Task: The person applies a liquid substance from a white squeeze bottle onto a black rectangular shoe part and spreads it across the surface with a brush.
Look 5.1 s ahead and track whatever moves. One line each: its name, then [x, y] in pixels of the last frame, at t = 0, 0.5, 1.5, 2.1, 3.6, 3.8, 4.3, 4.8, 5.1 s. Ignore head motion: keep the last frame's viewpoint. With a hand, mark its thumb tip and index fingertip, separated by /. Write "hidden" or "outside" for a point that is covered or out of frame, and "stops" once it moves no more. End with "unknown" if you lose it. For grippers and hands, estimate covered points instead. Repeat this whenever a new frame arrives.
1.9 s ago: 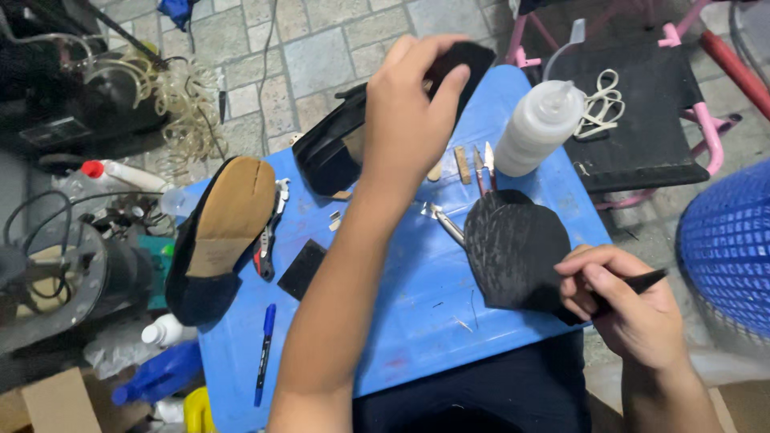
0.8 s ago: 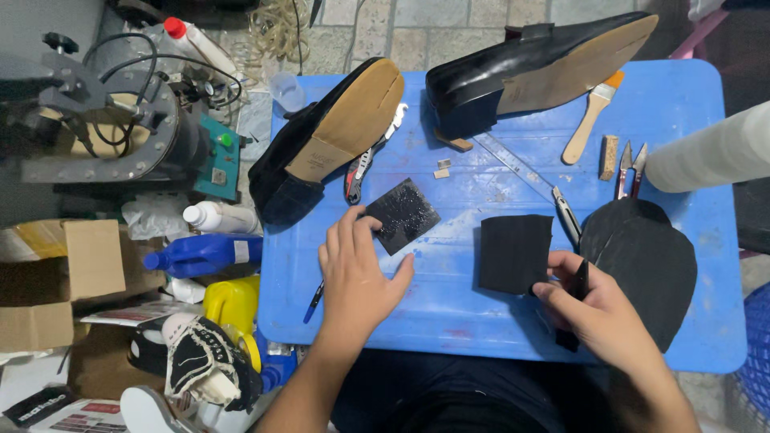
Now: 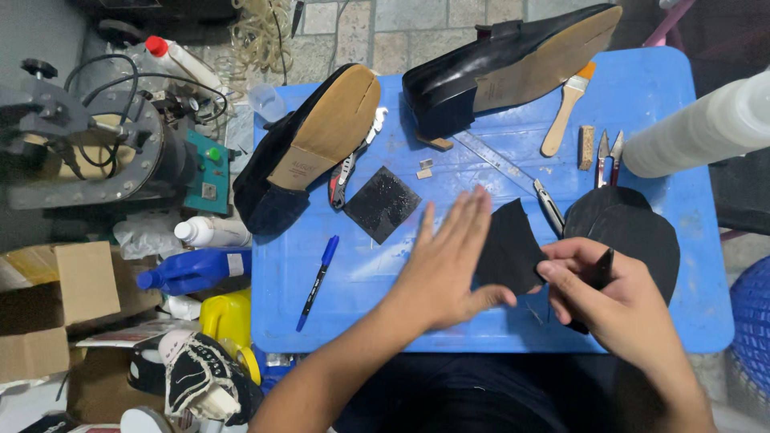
black rectangular rubber piece: [510, 249] [516, 246] [465, 214] [469, 210] [469, 217] [469, 215] [461, 210] stops
black glue brush: [593, 286] [612, 288] [620, 193] [608, 176] [609, 193] [623, 192] [630, 199] [606, 210] [588, 210]
white squeeze bottle: [700, 129] [700, 129] [700, 129] [620, 104] [609, 128] [622, 126] [621, 136] [597, 152] [574, 154]
left hand: [519, 300]/[491, 196] [487, 209]/[486, 188] [420, 174]/[489, 159] [395, 171]/[489, 162] [391, 178]/[492, 177] [388, 178]/[489, 176] [381, 177]/[480, 170] [380, 177]/[470, 169] [387, 179]/[475, 173]
right hand: [551, 271]/[539, 257] [570, 270]/[558, 254] [744, 154]/[625, 122] [664, 118]/[606, 115] [566, 169]/[607, 137] [583, 166]/[622, 135] [592, 177]/[625, 141] [563, 196]/[576, 167] [542, 195]/[550, 173]

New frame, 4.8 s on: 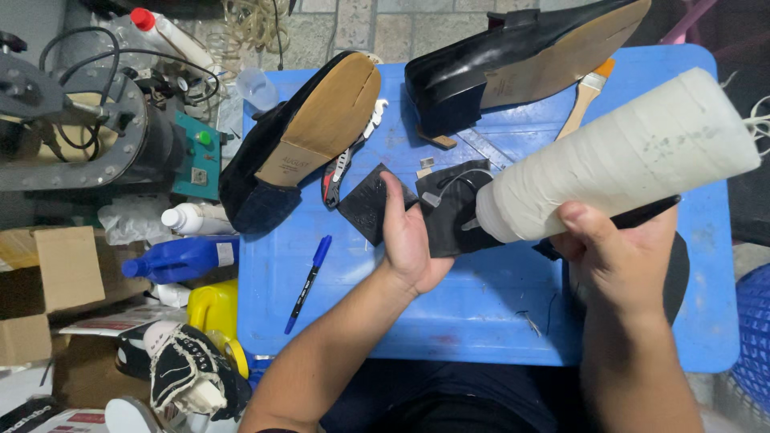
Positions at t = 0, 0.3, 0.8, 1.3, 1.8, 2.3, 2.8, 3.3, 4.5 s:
black rectangular rubber piece: [457, 209] [460, 213] [468, 219] [470, 219] [462, 213] [463, 212] [457, 211] [466, 220] [475, 229]
black glue brush: [620, 223] [600, 221] [612, 210] [584, 214] [576, 226] [678, 116] [620, 165] [568, 146] [546, 154]
white squeeze bottle: [616, 161] [592, 161] [613, 148] [602, 142] [604, 140] [718, 56] [688, 57] stops
left hand: [380, 172]/[475, 169] [387, 175]/[479, 173] [389, 180]/[488, 181] [392, 178]/[494, 184] [385, 171]/[489, 176] [386, 173]/[488, 176] [382, 168]/[484, 173] [395, 166]/[494, 184] [407, 169]/[503, 201]
right hand: [575, 205]/[589, 174] [552, 203]/[561, 178] [573, 185]/[591, 159] [600, 165]/[575, 154] [648, 130]/[584, 122] [755, 49]/[680, 43] [686, 110]/[627, 105] [579, 139]/[585, 126] [536, 158]/[551, 137]

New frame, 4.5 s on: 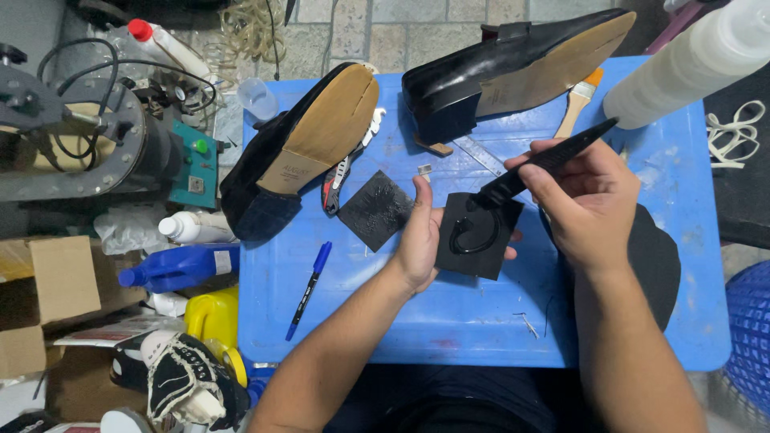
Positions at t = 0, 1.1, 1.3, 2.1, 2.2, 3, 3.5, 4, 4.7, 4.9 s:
black rectangular rubber piece: [478, 235] [458, 214] [459, 215] [451, 210] [448, 208] [458, 200] [455, 192] [446, 181] [437, 174] [436, 175]
black glue brush: [547, 161] [536, 175] [553, 174] [541, 182] [563, 172] [564, 174] [568, 167] [560, 173] [577, 171] [571, 171]
left hand: [411, 176]/[505, 206] [388, 173]/[482, 183] [390, 174]/[483, 183] [380, 177]/[472, 181] [379, 178]/[463, 180] [383, 181]/[456, 173] [377, 180]/[452, 167] [371, 184]/[437, 158] [365, 194]/[421, 154] [363, 196]/[416, 152]
right hand: [538, 165]/[552, 144] [517, 174]/[540, 162] [530, 174]/[556, 160] [528, 177]/[558, 173] [538, 169]/[569, 168] [545, 169]/[579, 164] [550, 161]/[581, 159] [549, 164]/[581, 161] [561, 163]/[592, 167] [555, 163]/[585, 166]

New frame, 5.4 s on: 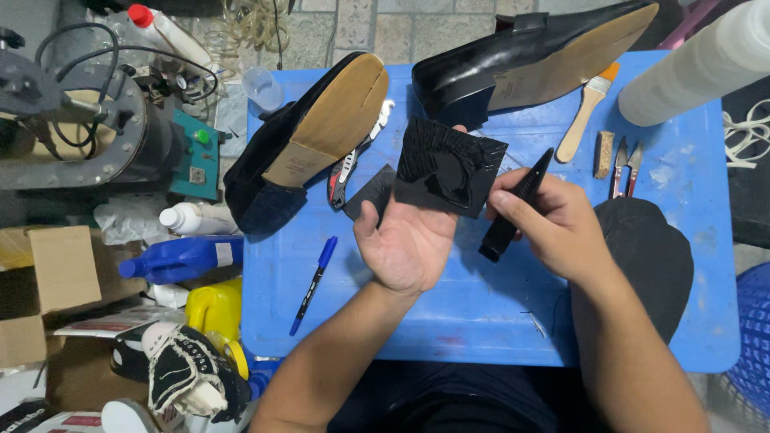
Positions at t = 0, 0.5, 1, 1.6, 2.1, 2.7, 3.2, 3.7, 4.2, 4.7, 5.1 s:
black rectangular rubber piece: [450, 167] [476, 186] [465, 182] [471, 183] [459, 176] [445, 171] [442, 171] [437, 169] [442, 164] [468, 170] [482, 198]
black glue brush: [517, 204] [558, 199] [598, 171] [596, 164] [598, 165] [580, 175] [618, 172] [506, 209] [511, 205] [535, 200] [572, 195]
left hand: [360, 203]/[432, 136] [393, 173]/[474, 168] [391, 176]/[465, 150] [397, 178]/[469, 150] [383, 181]/[449, 138] [377, 187]/[425, 129] [371, 188]/[418, 132] [376, 204]/[406, 135] [346, 206]/[416, 131] [365, 201]/[448, 154] [413, 177]/[475, 158]
right hand: [506, 198]/[498, 189] [537, 196]/[529, 193] [578, 167]/[584, 149] [579, 151]/[585, 141] [567, 156]/[574, 148] [564, 163]/[571, 155] [588, 160]/[599, 149] [476, 210]/[478, 194] [485, 201]/[482, 185] [509, 197]/[506, 191] [545, 190]/[539, 186]

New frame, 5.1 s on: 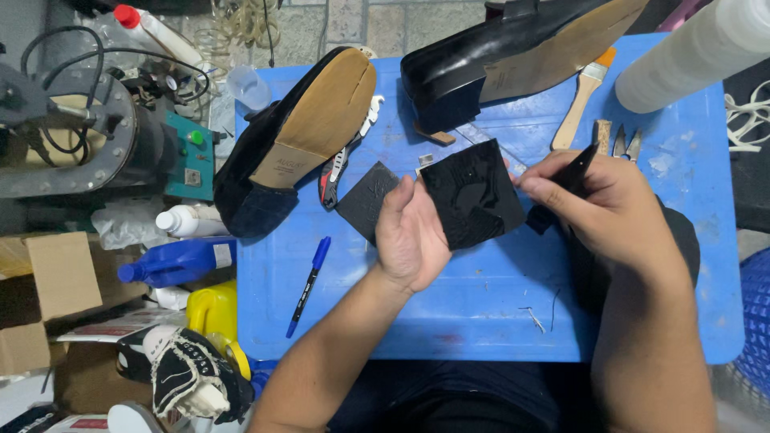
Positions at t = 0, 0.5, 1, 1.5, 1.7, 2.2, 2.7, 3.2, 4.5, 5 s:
black rectangular rubber piece: [472, 194] [456, 184] [448, 181] [459, 187] [454, 186] [451, 184] [444, 181] [443, 180] [441, 181] [427, 175]
black glue brush: [563, 188] [533, 203] [501, 217] [527, 196] [508, 203] [524, 217] [494, 229] [482, 226] [569, 185] [543, 196]
left hand: [400, 175]/[465, 153] [390, 189]/[446, 146] [386, 198]/[434, 147] [399, 200]/[443, 152] [401, 200]/[440, 153] [389, 198]/[436, 152] [377, 198]/[429, 149] [384, 199]/[430, 149] [372, 189]/[426, 145] [359, 189]/[407, 137]
right hand: [535, 184]/[530, 179] [508, 197]/[508, 178] [482, 220]/[475, 194] [500, 184]/[511, 163] [492, 196]/[498, 173] [493, 199]/[497, 178] [483, 217]/[486, 192] [470, 212]/[472, 189] [538, 179]/[567, 165] [525, 185]/[535, 174]

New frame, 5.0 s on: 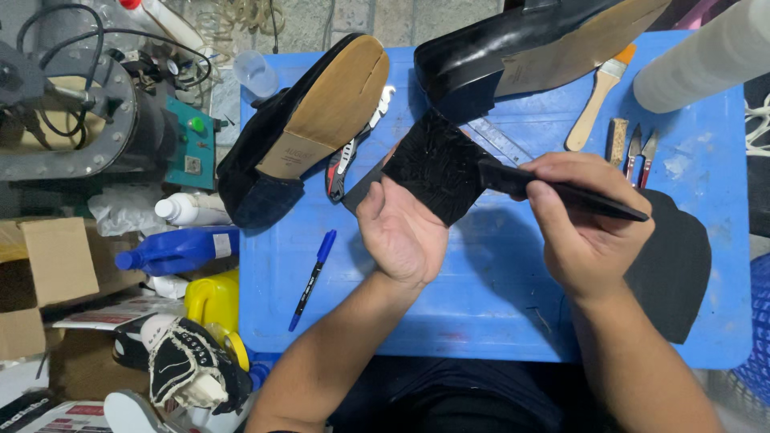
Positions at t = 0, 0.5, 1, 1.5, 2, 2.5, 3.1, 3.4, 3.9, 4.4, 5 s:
black rectangular rubber piece: [439, 168] [436, 167] [442, 172] [454, 176] [493, 180] [487, 200] [520, 181] [569, 201] [647, 232] [485, 253] [477, 333]
black glue brush: [563, 194] [593, 180] [631, 174] [523, 216] [567, 216] [556, 228] [581, 215] [610, 253] [652, 309] [552, 278] [555, 327]
left hand: [368, 181]/[418, 127] [373, 180]/[424, 124] [372, 183]/[423, 124] [374, 198]/[437, 133] [313, 199]/[365, 172] [256, 280]/[229, 244] [222, 290]/[208, 249] [251, 229]/[245, 211] [326, 212]/[324, 202] [265, 274]/[256, 271] [280, 320]/[275, 273]
right hand: [544, 181]/[556, 171] [566, 172]/[585, 159] [598, 161]/[610, 157] [507, 207]/[500, 211] [559, 204]/[550, 198] [554, 216]/[547, 217] [575, 206]/[572, 211] unknown

